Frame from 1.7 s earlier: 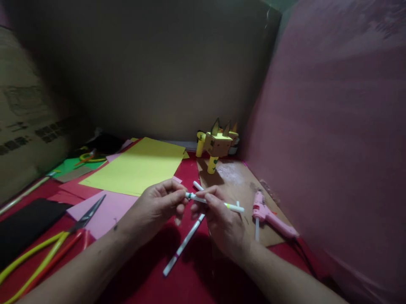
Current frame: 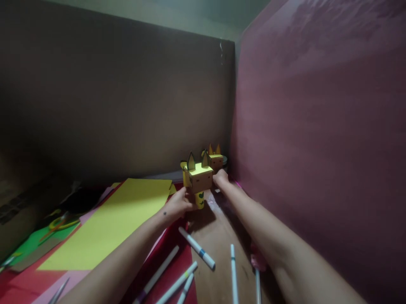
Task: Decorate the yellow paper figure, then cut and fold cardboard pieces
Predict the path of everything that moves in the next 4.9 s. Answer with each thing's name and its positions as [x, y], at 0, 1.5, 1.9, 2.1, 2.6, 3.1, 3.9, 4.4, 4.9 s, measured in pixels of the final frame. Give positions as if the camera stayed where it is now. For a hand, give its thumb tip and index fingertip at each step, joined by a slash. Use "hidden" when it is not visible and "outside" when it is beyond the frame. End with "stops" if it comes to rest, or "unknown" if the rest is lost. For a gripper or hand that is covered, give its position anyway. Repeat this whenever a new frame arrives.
yellow cardboard figure with black-edged ears: [199, 178] [203, 177] [206, 178] [202, 178] [199, 161] [206, 165] [213, 165] stops
yellow cardboard figure with orange ears: hidden hidden [224, 163] [224, 161] [238, 160] [241, 158] [242, 160] [248, 159] hidden
left hand: [200, 206]/[197, 195] [211, 201]/[205, 190] [207, 197]/[206, 195] [203, 193]/[202, 192] [206, 175]/[207, 176] [214, 177]/[213, 177] [217, 179]/[217, 178] [217, 178]/[217, 177] [204, 176]/[203, 175]

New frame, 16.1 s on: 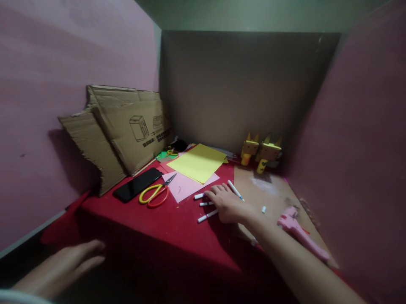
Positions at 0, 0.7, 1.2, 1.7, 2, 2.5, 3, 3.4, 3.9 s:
white marker with lime band: [207, 204] [222, 185] [239, 166] [247, 172] stops
white marker with purple band: [208, 216] [226, 182] [239, 165] [238, 171] stops
white marker with blue band: [235, 191] [230, 185] [242, 166] [253, 170] stops
white marker with dark band: [202, 196] [227, 184] [241, 166] [250, 169] stops
white marker with teal band: [260, 221] [260, 221] [260, 221] [260, 221] [240, 206] [244, 171] [256, 171] stops
left hand: [109, 252]/[109, 253] [173, 215]/[178, 211] [178, 211]/[182, 213] [175, 216]/[179, 212] [175, 215]/[179, 212] [176, 212]/[181, 212] [180, 196]/[183, 197] [185, 173]/[186, 173] [179, 165]/[180, 165]
right hand: [221, 213]/[206, 198] [226, 187]/[228, 183] [241, 171]/[244, 167] unknown

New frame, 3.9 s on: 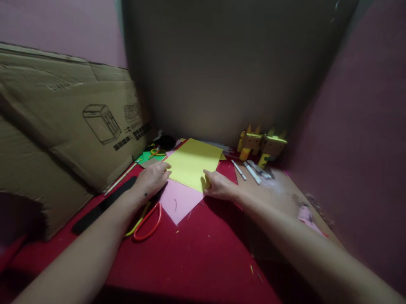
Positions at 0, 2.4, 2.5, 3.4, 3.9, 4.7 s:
yellow paper sheet: [192, 165] [220, 189] [222, 190] [217, 187] [216, 186] [208, 186]
left hand: [170, 170]/[170, 169] [198, 195]/[198, 193] unknown
right hand: [203, 189]/[203, 179] [263, 215]/[256, 217] [264, 213]/[257, 216] [256, 199]/[252, 203] [252, 216]/[244, 213] [257, 205]/[253, 198]

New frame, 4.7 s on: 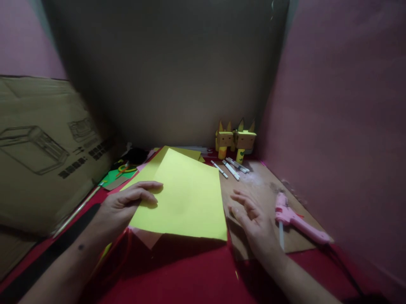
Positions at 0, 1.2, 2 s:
yellow paper sheet: [183, 197] [179, 205] [174, 190]
left hand: [154, 200]/[155, 205] [157, 201]/[155, 180] [155, 197]/[155, 179]
right hand: [232, 207]/[229, 200] [224, 212]/[226, 207] [193, 216]/[191, 225]

